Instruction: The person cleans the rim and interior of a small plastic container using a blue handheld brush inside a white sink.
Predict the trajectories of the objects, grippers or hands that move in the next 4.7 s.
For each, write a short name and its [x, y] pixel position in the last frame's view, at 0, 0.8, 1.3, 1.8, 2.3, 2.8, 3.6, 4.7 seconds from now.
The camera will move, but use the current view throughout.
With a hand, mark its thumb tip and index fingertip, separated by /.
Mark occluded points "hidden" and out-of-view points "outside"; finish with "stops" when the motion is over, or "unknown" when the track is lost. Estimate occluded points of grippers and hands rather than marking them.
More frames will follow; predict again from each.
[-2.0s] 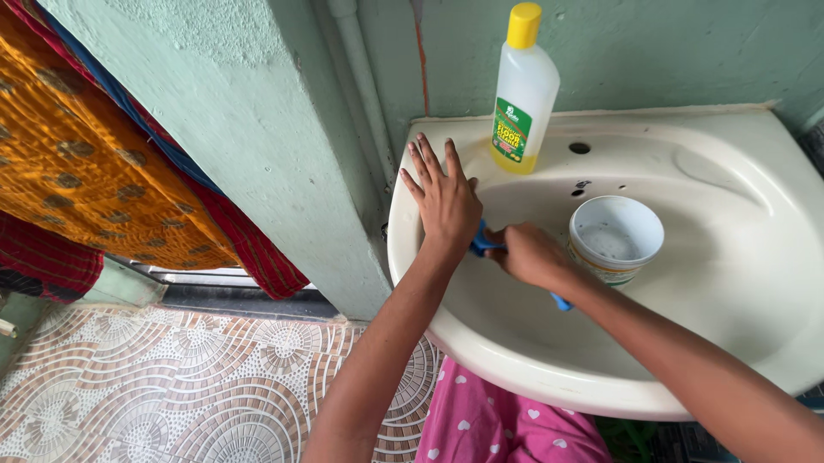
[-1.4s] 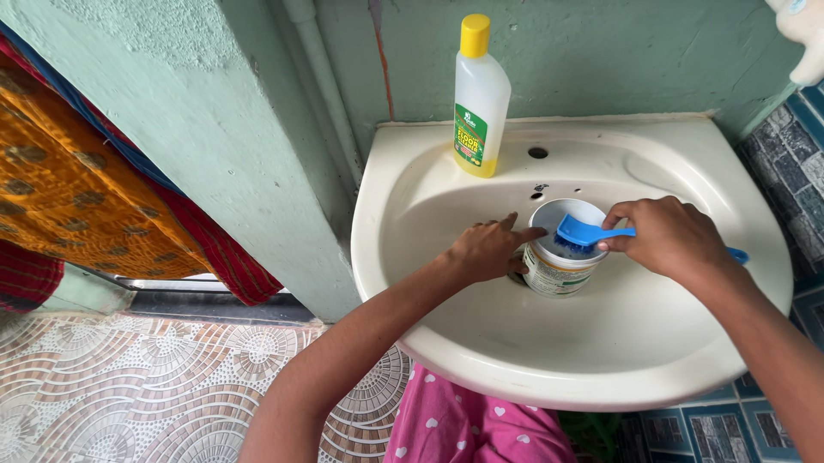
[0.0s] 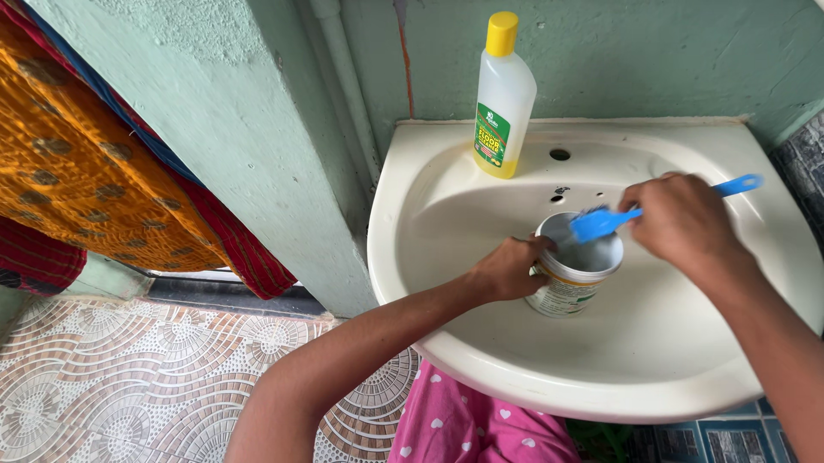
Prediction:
blue handheld brush: [650, 208] [564, 190] [541, 198] [580, 198] [546, 207] [560, 209] [552, 210] [546, 210]
left hand: [550, 282]/[551, 249] [503, 213]/[501, 206] [482, 217]/[486, 215] [526, 222]/[529, 222] [496, 220]/[498, 221] [509, 226]/[506, 227] [518, 230]/[521, 225] [506, 224]/[511, 223]
right hand: [634, 226]/[623, 215] [550, 204]/[543, 205] [528, 215]/[523, 209] [568, 215]/[563, 211] [534, 222]/[530, 221] [572, 205]/[577, 200] [564, 192]/[560, 186] [552, 195]/[553, 194]

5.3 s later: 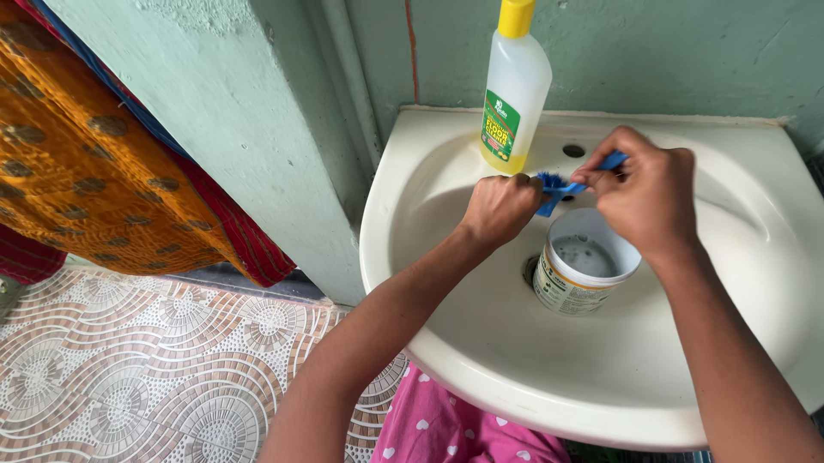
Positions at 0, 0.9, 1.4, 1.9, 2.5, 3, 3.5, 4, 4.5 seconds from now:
blue handheld brush: [575, 185] [572, 192] [546, 202] [549, 208] [624, 180] [650, 208] [620, 186] [620, 176] [693, 185]
small white plastic container: [583, 264] [583, 264] [583, 264] [583, 264] [583, 264] [574, 261] [520, 251] [525, 253] [538, 250]
left hand: [535, 201]/[524, 202] [522, 205]/[519, 208] [496, 216]/[498, 214] [508, 227]/[511, 227] [561, 208]/[535, 206] [550, 241]/[527, 257] [505, 223]/[484, 233] [510, 221]/[503, 209] [513, 219]/[513, 210]
right hand: [589, 170]/[590, 168] [583, 173]/[587, 175] [559, 192]/[561, 194] [559, 194]/[560, 194] [646, 148]/[661, 144] [667, 170]/[678, 160] [639, 159]/[648, 144] [635, 155]/[649, 150] [707, 157]/[723, 150]

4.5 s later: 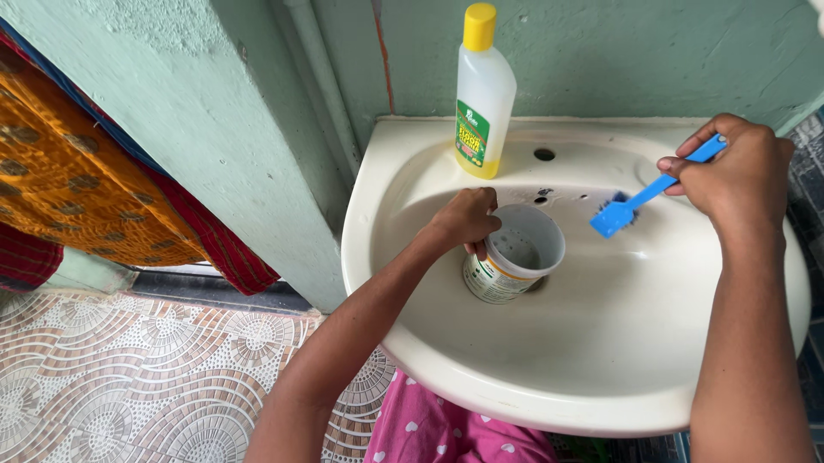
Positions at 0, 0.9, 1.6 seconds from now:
blue handheld brush: [657, 188] [692, 196] outside
small white plastic container: [512, 255] [639, 122] [675, 120]
left hand: [490, 223]/[490, 214] [592, 101]/[575, 94] [620, 92]/[587, 84]
right hand: [669, 161]/[683, 154] [701, 167]/[719, 151] outside

